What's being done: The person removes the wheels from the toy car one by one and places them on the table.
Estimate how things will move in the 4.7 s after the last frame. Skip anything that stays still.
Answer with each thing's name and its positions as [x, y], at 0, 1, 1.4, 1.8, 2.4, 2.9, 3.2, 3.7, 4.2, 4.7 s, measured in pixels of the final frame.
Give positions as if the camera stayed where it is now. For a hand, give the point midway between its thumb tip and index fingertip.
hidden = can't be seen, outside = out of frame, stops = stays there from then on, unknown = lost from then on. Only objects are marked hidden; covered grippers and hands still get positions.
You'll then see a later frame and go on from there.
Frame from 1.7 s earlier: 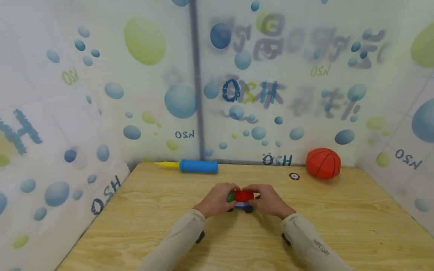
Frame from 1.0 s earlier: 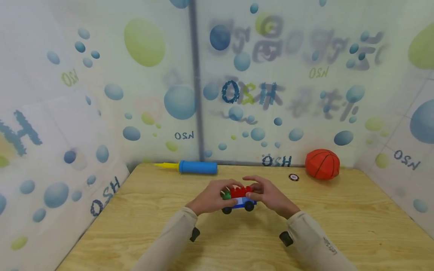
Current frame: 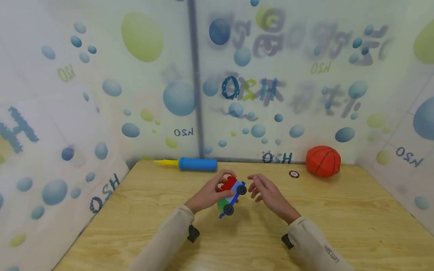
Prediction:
black toy wheel: [241, 190] [240, 192] [240, 191] [240, 192] [243, 197] [245, 186] [250, 186] [250, 185] [245, 181] [241, 180]
black toy wheel: [229, 209] [230, 215] [229, 214] [229, 214] [231, 218] [227, 212] [225, 210] [224, 213] stops
left hand: [232, 184] [234, 192] [238, 193] [237, 193] [237, 197] [233, 192] stops
right hand: [246, 178] [232, 191] [232, 191] [231, 193] [232, 198] [238, 189] [244, 187] [245, 187] [241, 184] [236, 182]

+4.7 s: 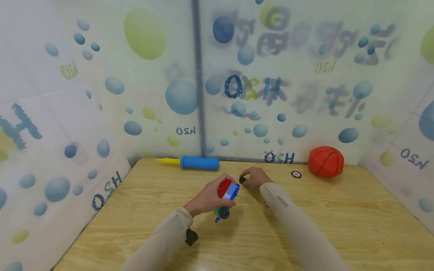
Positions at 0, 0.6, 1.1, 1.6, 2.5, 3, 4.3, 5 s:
colorful toy block car: [227, 196] [226, 196] [222, 193] [222, 192] [225, 191] [223, 189] [216, 190] [219, 194]
black toy wheel: [224, 213] [226, 212] [226, 206] [229, 203] [232, 204] [236, 203] [253, 186] [251, 181]
left hand: [232, 193] [231, 190] [226, 182] [223, 179] [228, 180] [226, 178] [218, 177] [223, 181]
right hand: [238, 181] [242, 179] [239, 183] [226, 202] [222, 208] [223, 208] [247, 189] [247, 183]

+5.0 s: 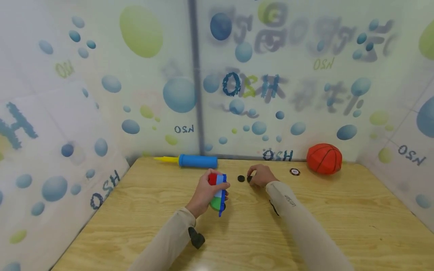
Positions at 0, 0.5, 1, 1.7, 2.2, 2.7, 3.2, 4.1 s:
colorful toy block car: [218, 192] [221, 197] [219, 196] [220, 194] [222, 194] [224, 193] [229, 183] [223, 186]
black toy wheel: hidden [225, 212] [224, 211] [227, 207] [224, 204] hidden hidden [232, 174]
black toy wheel: hidden hidden hidden [232, 185] [232, 185] [233, 181] [234, 176] [227, 196]
left hand: [222, 179] [227, 185] [227, 184] [225, 182] [226, 183] [228, 186] [217, 179] [223, 173]
right hand: [245, 181] [245, 180] [247, 176] [235, 185] [229, 184] [227, 188] [229, 186] [230, 176]

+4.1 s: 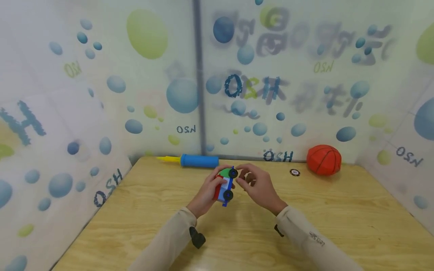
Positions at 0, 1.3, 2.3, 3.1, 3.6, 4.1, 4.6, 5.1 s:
colorful toy block car: [224, 185] [230, 196] [226, 189] [222, 189] [223, 188] [221, 187] stops
black toy wheel: [233, 173] [240, 184] [246, 182] [255, 179] [258, 178] stops
black toy wheel: [228, 195] [232, 206] [227, 199] [222, 199] [222, 199] [222, 198] [224, 196] [224, 194]
left hand: [224, 173] [233, 181] [228, 174] [225, 174] [225, 174] [223, 172] [222, 170] [221, 169]
right hand: [231, 175] [232, 188] [240, 184] [249, 182] [253, 180] [252, 180] [255, 179] [244, 185]

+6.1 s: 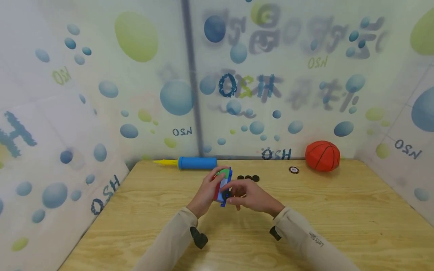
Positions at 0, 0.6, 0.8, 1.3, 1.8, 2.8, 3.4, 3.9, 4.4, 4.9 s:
colorful toy block car: [223, 186] [226, 189] [226, 190] [226, 188] [215, 185] [214, 188] [218, 191] [220, 192] [222, 194] [226, 195]
black toy wheel: [227, 194] [230, 197] [231, 200] [230, 200] [244, 190] [265, 182] [267, 178] [264, 179] stops
left hand: [222, 169] [227, 173] [228, 175] [227, 175] [215, 169] [214, 172] [220, 175] [223, 177] [226, 180] [228, 180]
right hand: [220, 196] [221, 202] [222, 204] [222, 203] [236, 192] [259, 184] [260, 181] [258, 180] [259, 179] [243, 180]

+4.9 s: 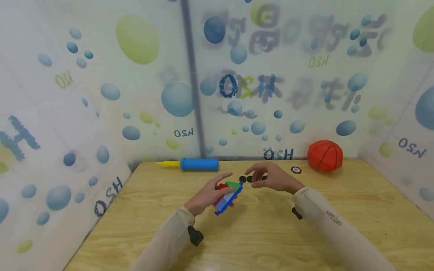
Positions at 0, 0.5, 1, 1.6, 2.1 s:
colorful toy block car: [228, 196] [233, 201] [239, 193] [241, 198] [241, 200]
left hand: [229, 181] [237, 195] [233, 195] [230, 195] [230, 198]
right hand: [244, 181] [231, 192] [238, 190] [243, 194] [242, 197]

